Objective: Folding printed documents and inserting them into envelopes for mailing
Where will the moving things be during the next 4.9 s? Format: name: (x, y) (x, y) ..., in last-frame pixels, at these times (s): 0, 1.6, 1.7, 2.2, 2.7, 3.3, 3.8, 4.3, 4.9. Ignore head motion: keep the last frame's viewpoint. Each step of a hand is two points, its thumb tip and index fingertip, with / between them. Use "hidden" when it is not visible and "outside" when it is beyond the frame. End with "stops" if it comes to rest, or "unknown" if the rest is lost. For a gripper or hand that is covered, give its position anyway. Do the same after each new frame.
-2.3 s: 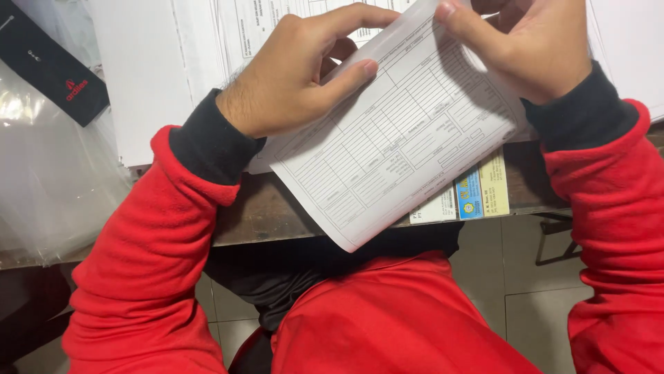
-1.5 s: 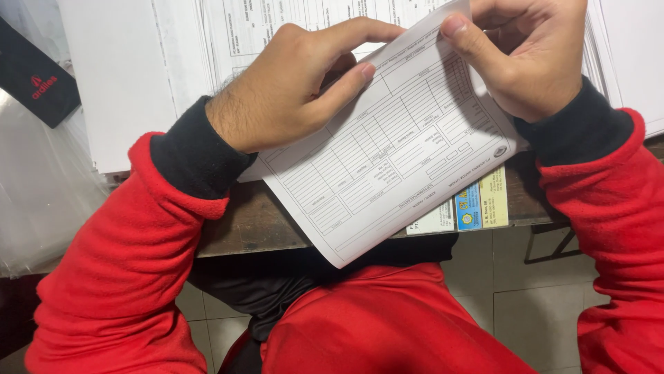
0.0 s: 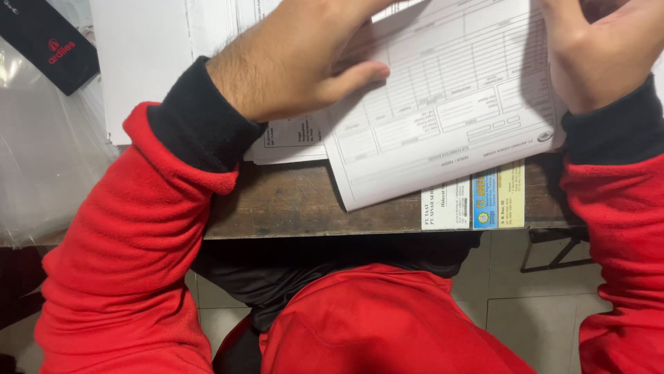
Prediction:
white printed form sheet: (441, 104) (402, 64) (405, 56) (402, 48) (407, 44) (395, 34) (386, 27) (381, 21) (378, 17)

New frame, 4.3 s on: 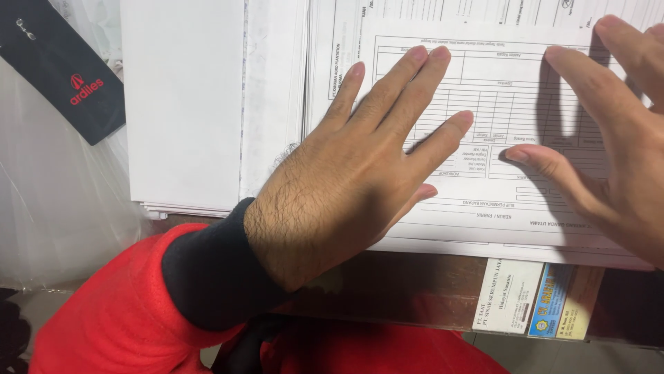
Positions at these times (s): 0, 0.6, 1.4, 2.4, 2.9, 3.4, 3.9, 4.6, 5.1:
white printed form sheet: (490, 125) (489, 122) (496, 127) (500, 128) (499, 128) (488, 132) (472, 142) (477, 163) (502, 152)
left hand: (426, 187)/(460, 110) (424, 185)/(453, 104) (421, 190)/(455, 105) (425, 188)/(453, 102) (424, 185)/(455, 101) (404, 215)/(459, 103) (373, 243)/(468, 115) (363, 246)/(472, 120) (363, 251)/(469, 122)
right hand: (514, 149)/(561, 57) (527, 148)/(562, 49) (597, 68)/(616, 40) (613, 50)/(634, 30) (612, 56)/(634, 36) (489, 206)/(482, 128) (450, 226)/(506, 147) (504, 256)/(512, 130) (596, 257)/(610, 121)

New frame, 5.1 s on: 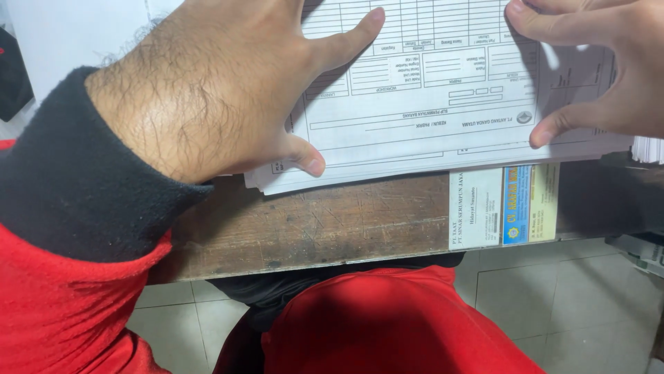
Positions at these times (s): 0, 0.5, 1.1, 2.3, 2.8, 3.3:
white printed form sheet: (420, 52) (420, 42) (422, 40) (419, 45) (400, 41) (424, 42)
left hand: (311, 183)/(373, 15) (356, 104)/outside (344, 74)/outside outside outside (331, 45)/outside
right hand: (535, 145)/(516, 7) (530, 144)/(513, 4) (507, 67)/outside outside outside (532, 56)/(536, 29)

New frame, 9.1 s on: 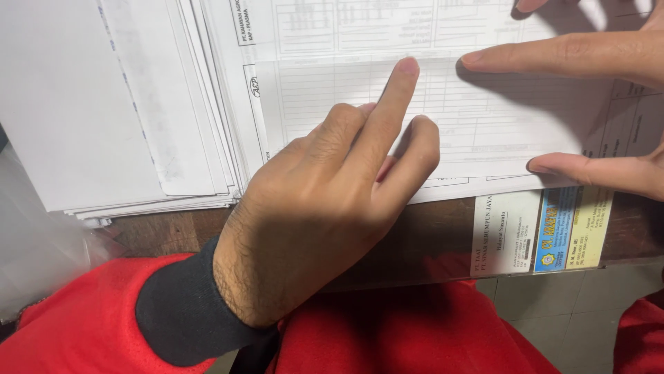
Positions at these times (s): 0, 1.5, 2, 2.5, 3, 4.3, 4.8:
white printed form sheet: (431, 88) (352, 85) (366, 77) (433, 89) (441, 100) (434, 104) (402, 81)
left hand: (375, 126)/(398, 140) (409, 181)/(409, 131) (402, 190)/(412, 128) (430, 222)/(445, 130) (427, 212)/(458, 134) (422, 189)/(446, 125) (424, 214)/(426, 122)

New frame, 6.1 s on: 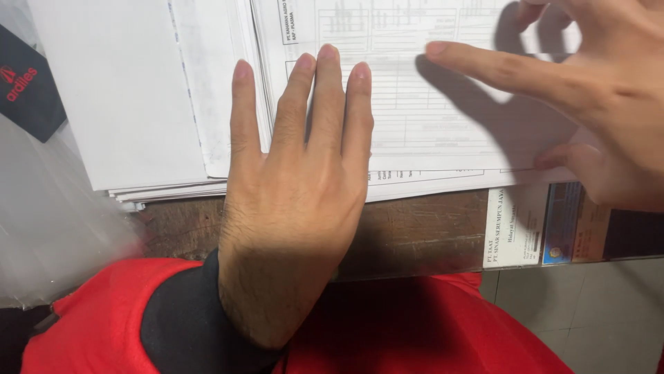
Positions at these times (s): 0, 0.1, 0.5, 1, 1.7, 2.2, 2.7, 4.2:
white printed form sheet: (431, 78) (430, 79) (438, 73) (438, 73) (455, 93) (565, 97) (539, 84) (503, 141)
left hand: (351, 131)/(359, 66) (351, 140)/(363, 66) (360, 153)/(365, 67) (358, 161)/(364, 68) (418, 241)/(455, 127) (393, 102)/(426, 89) (382, 127)/(375, 38) (448, 168)/(520, 32)
right hand: (534, 159)/(439, 44) (551, 145)/(420, 49) (572, 155)/(565, 53) (578, 147)/(620, 60) (594, 185)/(627, 64) unknown

